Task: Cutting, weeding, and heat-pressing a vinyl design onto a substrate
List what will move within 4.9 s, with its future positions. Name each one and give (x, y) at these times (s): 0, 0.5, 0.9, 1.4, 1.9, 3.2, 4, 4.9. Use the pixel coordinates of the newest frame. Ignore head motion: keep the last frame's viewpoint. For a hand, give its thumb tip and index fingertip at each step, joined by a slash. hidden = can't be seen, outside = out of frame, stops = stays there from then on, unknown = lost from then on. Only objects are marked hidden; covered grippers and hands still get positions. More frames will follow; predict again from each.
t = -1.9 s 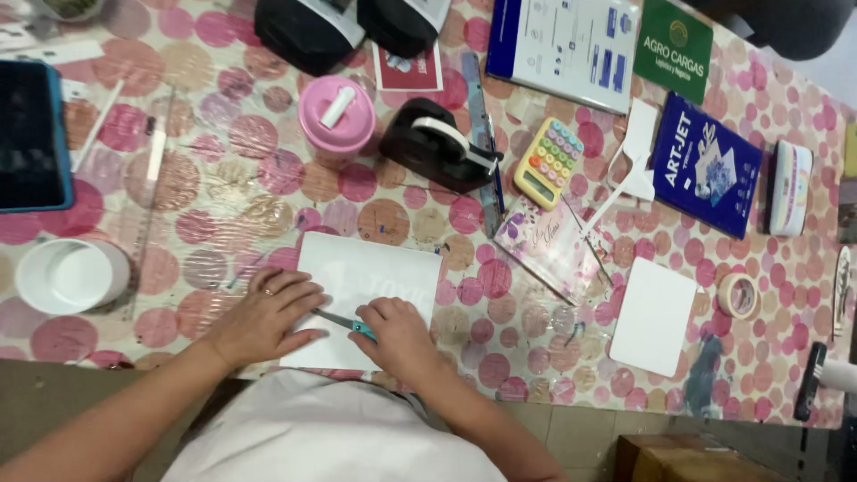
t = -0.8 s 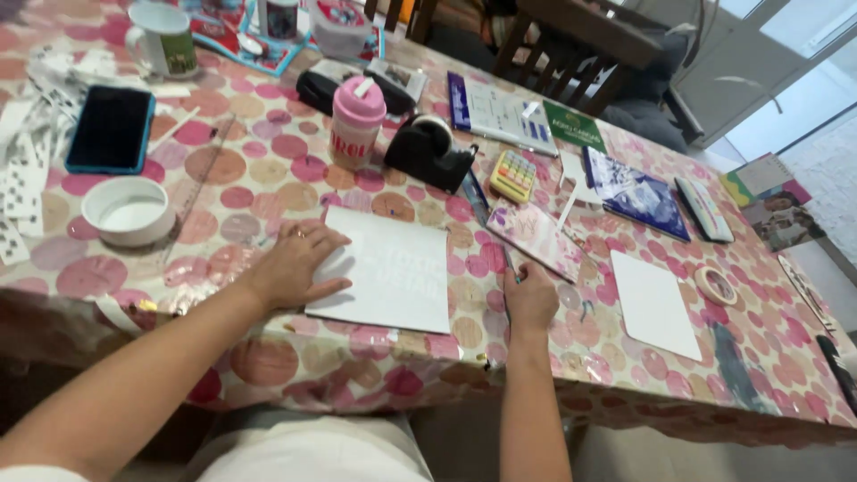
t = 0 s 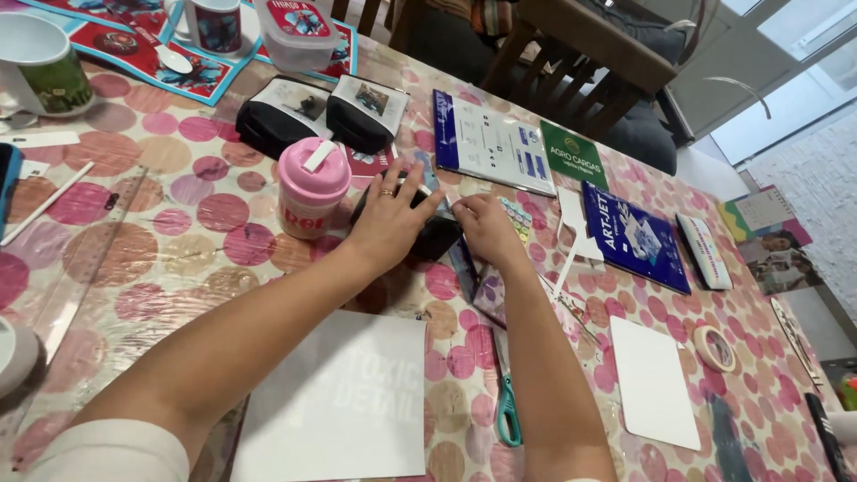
white printed transfer sheet: (337, 395) (337, 395) (337, 395) (337, 395) (341, 384) (355, 375) stops
small piece of tape: hidden (458, 213) (460, 220) hidden hidden (435, 309) stops
left hand: (419, 226)/(440, 193) (421, 220)/(445, 205) (432, 223)/(455, 206) (405, 263)/(429, 228) (356, 405)/(366, 346) (349, 420)/(367, 346) stops
right hand: (455, 206)/(455, 202) (470, 211)/(468, 219) (464, 234)/(467, 244) (454, 290)/(466, 264) (409, 333)/(421, 299) (429, 335)/(440, 311) stops

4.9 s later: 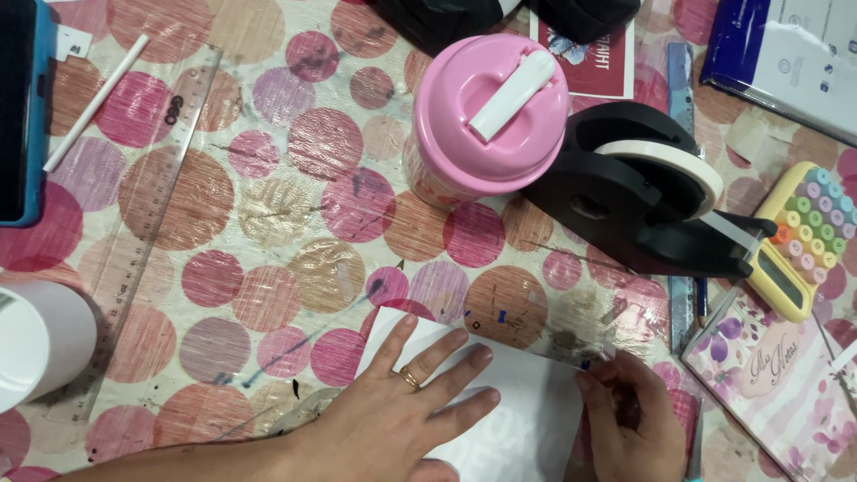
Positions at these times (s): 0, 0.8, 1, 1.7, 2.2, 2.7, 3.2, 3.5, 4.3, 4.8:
white printed transfer sheet: (469, 415) (452, 433) (455, 427) (462, 420) (462, 420) (461, 423) (454, 427) (439, 421) stops
small piece of tape: (607, 349) (618, 341) (625, 330) (638, 322) (638, 324) (639, 326) (625, 323) (622, 321) stops
left hand: (447, 481)/(496, 398) (456, 481)/(494, 398) (459, 468)/(497, 400) (466, 477)/(501, 396) (462, 477)/(500, 398) (464, 479)/(500, 399) outside/(494, 403) (459, 479)/(500, 400) stops
right hand: (588, 383)/(618, 357) (583, 389)/(624, 346) (588, 378)/(629, 337) (584, 366)/(636, 330) (582, 366)/(635, 334) (582, 368)/(635, 336) (588, 373)/(624, 334) (589, 371)/(622, 328) stops

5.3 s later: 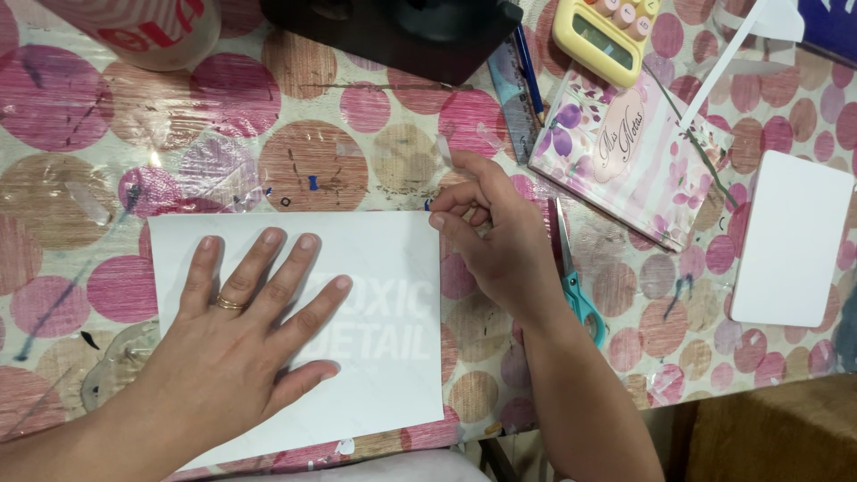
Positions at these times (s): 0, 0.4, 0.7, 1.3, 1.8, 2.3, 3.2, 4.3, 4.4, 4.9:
white printed transfer sheet: (300, 329) (307, 328) (331, 326) (352, 313) (355, 311) (353, 312) (349, 317) (317, 333) stops
small piece of tape: (443, 149) (446, 149) (467, 150) (483, 146) (485, 145) (485, 145) (482, 146) (474, 144) (471, 147) (462, 150)
left hand: (334, 370)/(345, 280) (339, 368)/(347, 278) (354, 365)/(360, 278) (362, 362)/(369, 276) (364, 362)/(369, 276) (363, 362)/(368, 276) (340, 370)/(353, 277) (285, 374)/(327, 287) stops
right hand: (440, 220)/(448, 164) (442, 216)/(451, 159) (456, 218)/(475, 160) (467, 215)/(487, 154) (469, 217)/(490, 153) (466, 216)/(489, 152) (464, 219)/(485, 161) (454, 223)/(475, 165) (451, 223)/(472, 163) (451, 223)/(465, 165)

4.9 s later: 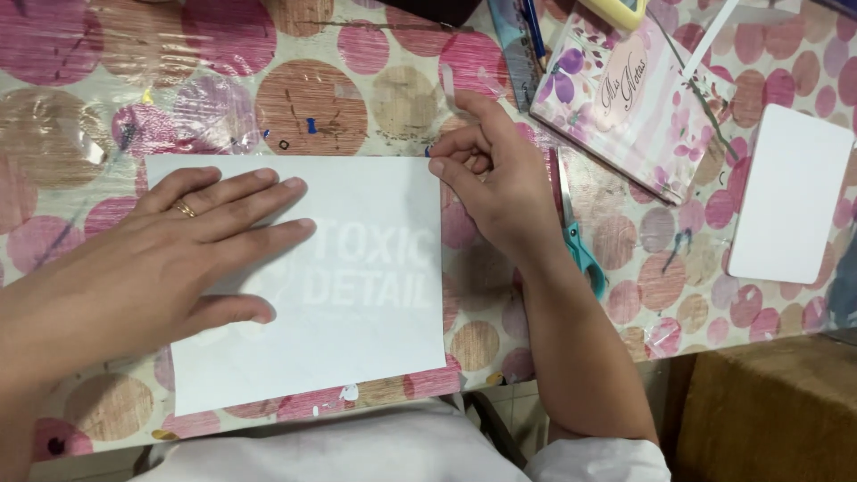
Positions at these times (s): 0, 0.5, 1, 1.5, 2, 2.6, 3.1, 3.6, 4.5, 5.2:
small piece of tape: (447, 83) (447, 78) (449, 104) (296, 166) (286, 155) (290, 145) (293, 136) (286, 157) hidden hidden
left hand: (267, 316)/(305, 226) (280, 317)/(306, 222) (302, 307)/(314, 218) stops
right hand: (437, 163)/(451, 101) (436, 161)/(449, 99) (445, 146)/(457, 109) (295, 163)/(317, 164) (280, 169)/(293, 150) (305, 114)/(296, 69) (310, 175)/(311, 136) (297, 171)/(293, 155) (292, 150)/(313, 177) (389, 46)/(402, 45)

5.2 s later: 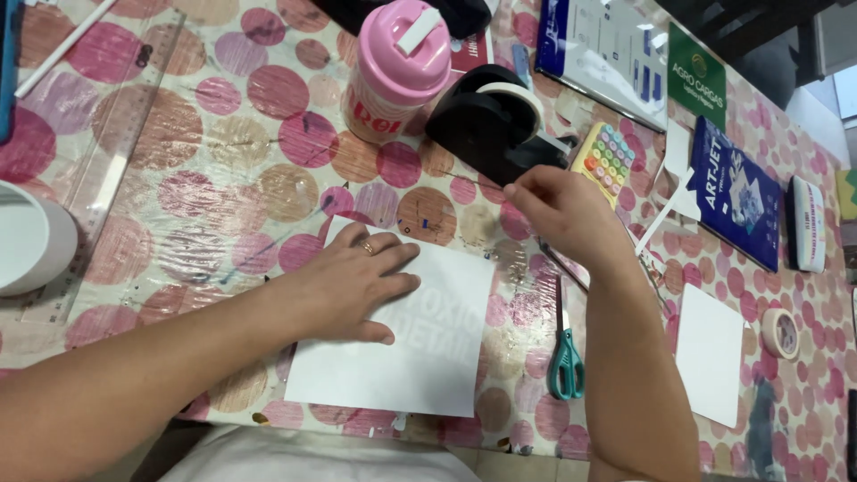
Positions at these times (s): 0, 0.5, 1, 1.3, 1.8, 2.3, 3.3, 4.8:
small piece of tape: hidden hidden (570, 147) (570, 203) (569, 294) (480, 333) (489, 336) (484, 321)
left hand: (391, 342)/(414, 283) (470, 249)/(490, 202) (488, 160)/(543, 128) (501, 171)/(545, 139) (469, 341)/(491, 314) (445, 381)/(465, 348) (477, 328)/(486, 327) (475, 324)/(494, 312)
right hand: (510, 196)/(510, 197) (560, 134)/(558, 135) (588, 142)/(587, 164) (566, 160)/(571, 182) (577, 297)/(572, 293) (493, 335)/(490, 332) (493, 356)/(495, 348) (483, 338)/(478, 339)

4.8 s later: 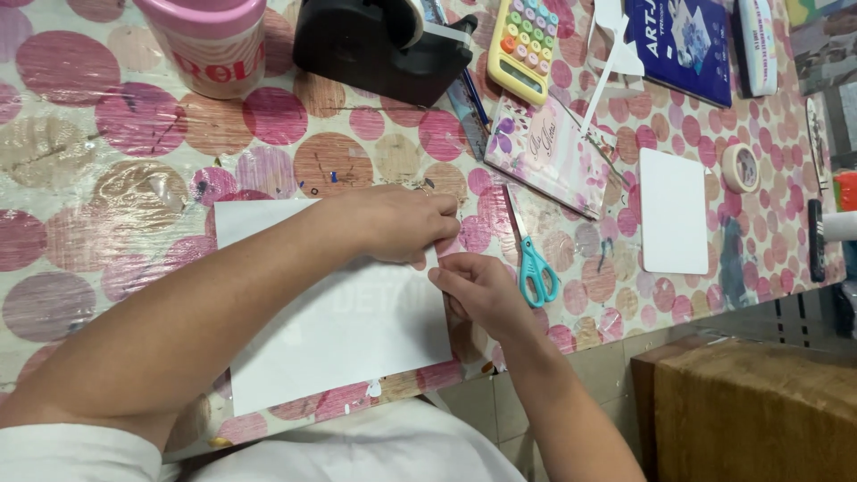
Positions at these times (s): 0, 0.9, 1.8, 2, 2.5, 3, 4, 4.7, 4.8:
white printed transfer sheet: (335, 297) (333, 298) (331, 304) (331, 304) (331, 304) (323, 302) (313, 307) stops
small piece of tape: hidden hidden (468, 49) (457, 44) (437, 188) (268, 286) (194, 177) stops
left hand: (420, 267)/(438, 247) (416, 273)/(443, 244) (399, 76)/(437, 28) (399, 74)/(432, 27) (273, 220)/(289, 173) (252, 356)/(247, 315) (247, 418)/(248, 403) stops
right hand: (437, 275)/(433, 277) (500, 261)/(492, 262) (487, 47)/(514, 80) (466, 64)/(483, 63) (457, 189)/(445, 150) (278, 278)/(266, 278) (223, 212)/(191, 169) stops

